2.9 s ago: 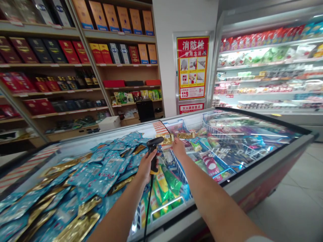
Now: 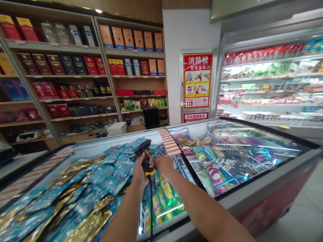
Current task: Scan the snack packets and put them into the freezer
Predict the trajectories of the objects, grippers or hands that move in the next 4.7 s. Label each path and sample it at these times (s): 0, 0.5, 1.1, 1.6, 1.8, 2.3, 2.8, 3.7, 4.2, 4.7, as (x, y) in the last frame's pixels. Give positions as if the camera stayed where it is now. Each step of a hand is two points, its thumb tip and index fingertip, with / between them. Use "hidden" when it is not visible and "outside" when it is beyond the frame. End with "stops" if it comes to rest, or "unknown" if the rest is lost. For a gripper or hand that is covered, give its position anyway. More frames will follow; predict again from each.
black and yellow barcode scanner: (144, 152) (146, 152) (156, 155) (157, 156) (157, 156) (158, 155) (158, 154) (158, 154) (152, 154) (147, 155)
blue snack packet: (155, 156) (158, 155) (165, 153) (166, 154) (165, 154) (166, 155) (166, 154) (170, 151) (178, 148) (186, 145)
left hand: (146, 152)/(149, 156) (149, 153)/(152, 158) (159, 157)/(161, 163) (161, 157)/(162, 165) (160, 157)/(161, 165) (162, 157)/(162, 165) (162, 157)/(161, 165) (161, 156)/(161, 163) (156, 155)/(157, 159) (152, 154)/(153, 158)
right hand: (153, 159)/(155, 165) (165, 155)/(163, 155) (168, 154)/(169, 151) (170, 154)/(169, 151) (169, 154)/(168, 151) (170, 154)/(170, 150) (170, 155)/(170, 151) (173, 151)/(174, 148) unknown

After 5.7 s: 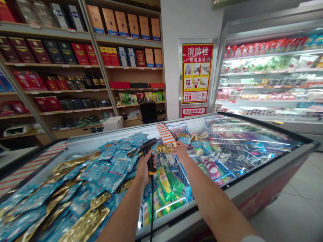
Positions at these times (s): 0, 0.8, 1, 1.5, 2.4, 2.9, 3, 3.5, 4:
black and yellow barcode scanner: (148, 151) (154, 151) (155, 151) (155, 151) (152, 150) (139, 149) stops
gold snack packet: (166, 148) (168, 145) (169, 144) (169, 144) (177, 139) (184, 138) stops
blue snack packet: hidden hidden hidden hidden hidden (156, 149) (156, 149) (159, 146) (166, 149)
left hand: (153, 151)/(153, 153) (159, 153)/(159, 159) (159, 153)/(159, 159) (160, 153)/(160, 160) (156, 151)/(156, 154) (145, 149)/(145, 153) (145, 149)/(145, 153) (146, 149)/(146, 153) (146, 149)/(148, 155)
right hand: (171, 146)/(173, 142) (174, 147)/(171, 144) (173, 146)/(171, 144) (173, 147)/(171, 144) (178, 141)/(180, 140) (179, 143)/(183, 134) (175, 145)/(175, 138) (165, 145)/(165, 144) (167, 148)/(165, 143)

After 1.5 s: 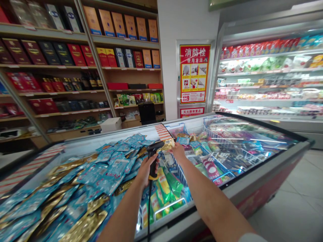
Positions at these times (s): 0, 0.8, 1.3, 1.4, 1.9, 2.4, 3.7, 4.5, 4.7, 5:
black and yellow barcode scanner: (153, 152) (150, 151) (137, 151) (137, 150) (139, 150) (139, 150) (148, 151) (147, 150) (144, 149) (139, 148)
gold snack packet: (167, 145) (176, 139) (182, 138) (183, 138) (183, 138) (183, 138) (183, 138) (183, 138) hidden hidden
blue snack packet: hidden hidden (155, 150) (155, 150) (157, 147) (164, 149) (167, 145) (174, 139) (185, 139) (185, 140)
left hand: (158, 154)/(158, 162) (154, 152)/(155, 155) (143, 150)/(143, 154) (143, 150)/(144, 154) (144, 150)/(144, 154) (144, 151)/(146, 156) (153, 153)/(153, 159) (152, 152)/(152, 157) (148, 151)/(149, 154) (144, 150)/(145, 155)
right hand: (171, 147)/(170, 145) (177, 142)/(178, 140) (178, 143)/(181, 135) (173, 145)/(173, 138) (164, 146)/(163, 145) (165, 148)/(163, 144) (169, 149)/(170, 151) (175, 144)/(173, 144) (180, 142)/(182, 139) (174, 144)/(175, 137)

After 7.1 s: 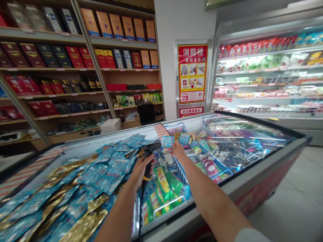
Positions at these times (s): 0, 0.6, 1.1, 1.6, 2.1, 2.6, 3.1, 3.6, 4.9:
black and yellow barcode scanner: (150, 153) (151, 153) (143, 150) (133, 150) (129, 155) (131, 156) (134, 157) (135, 156) (131, 156)
blue snack packet: (168, 141) (169, 141) (184, 138) (183, 139) (183, 139) (183, 139) (183, 139) (183, 139) hidden
blue snack packet: hidden hidden hidden (146, 144) (146, 144) (149, 144) (152, 145) (153, 145) (181, 139)
left hand: (155, 155)/(154, 162) (156, 156)/(154, 161) (146, 152)/(147, 156) (138, 151)/(138, 154) (134, 156)/(135, 161) (135, 157)/(138, 162) (137, 159)/(140, 166) (139, 159)/(140, 166) (135, 158)/(137, 163)
right hand: (172, 144)/(169, 143) (173, 144)/(170, 143) (180, 139)/(185, 136) unknown

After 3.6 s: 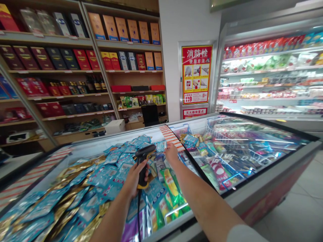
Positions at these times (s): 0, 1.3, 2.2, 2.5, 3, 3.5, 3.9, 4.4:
blue snack packet: (160, 146) (189, 141) (189, 141) (189, 141) (189, 141) (189, 141) (189, 141) hidden
gold snack packet: hidden (157, 152) (168, 146) (166, 145) (170, 141) (170, 141) (179, 140) (188, 139)
right hand: (165, 149)/(165, 144) (157, 148)/(158, 153) (171, 148)/(174, 141) (168, 147)/(169, 145) (171, 146)/(173, 141) (171, 146)/(172, 141) (179, 143)/(178, 140) (187, 143)/(192, 137)

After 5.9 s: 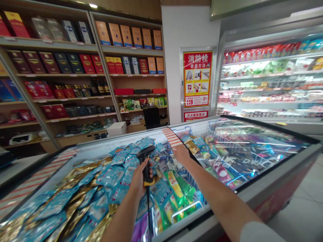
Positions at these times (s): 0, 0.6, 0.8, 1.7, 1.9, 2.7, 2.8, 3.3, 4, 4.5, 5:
black and yellow barcode scanner: (145, 158) (146, 159) (146, 158) (151, 159) (152, 159) (151, 158) (150, 159) (149, 158) (142, 156) (142, 156) (146, 157)
blue snack packet: (160, 148) (161, 148) (162, 147) (171, 148) (170, 148) (188, 142) (188, 141) (193, 142) (189, 143) stops
blue snack packet: hidden hidden hidden hidden hidden hidden hidden hidden (154, 152) (155, 155) (169, 160)
left hand: (149, 159)/(151, 162) (149, 159)/(152, 164) (150, 159)/(152, 164) (155, 161)/(156, 168) (157, 162)/(158, 169) (155, 162)/(156, 168) (155, 162)/(156, 168) (153, 161)/(154, 167) (146, 158)/(148, 161) (147, 158)/(149, 161) (150, 159)/(151, 163)
right hand: (174, 150)/(173, 150) (164, 151)/(166, 149) (168, 150)/(167, 147) (175, 150)/(174, 151) (175, 151)/(174, 151) (191, 147)/(193, 140) (193, 148)/(192, 141) (194, 149)/(193, 144) (165, 156)/(163, 153) (162, 157)/(160, 158) (169, 165)/(170, 154)

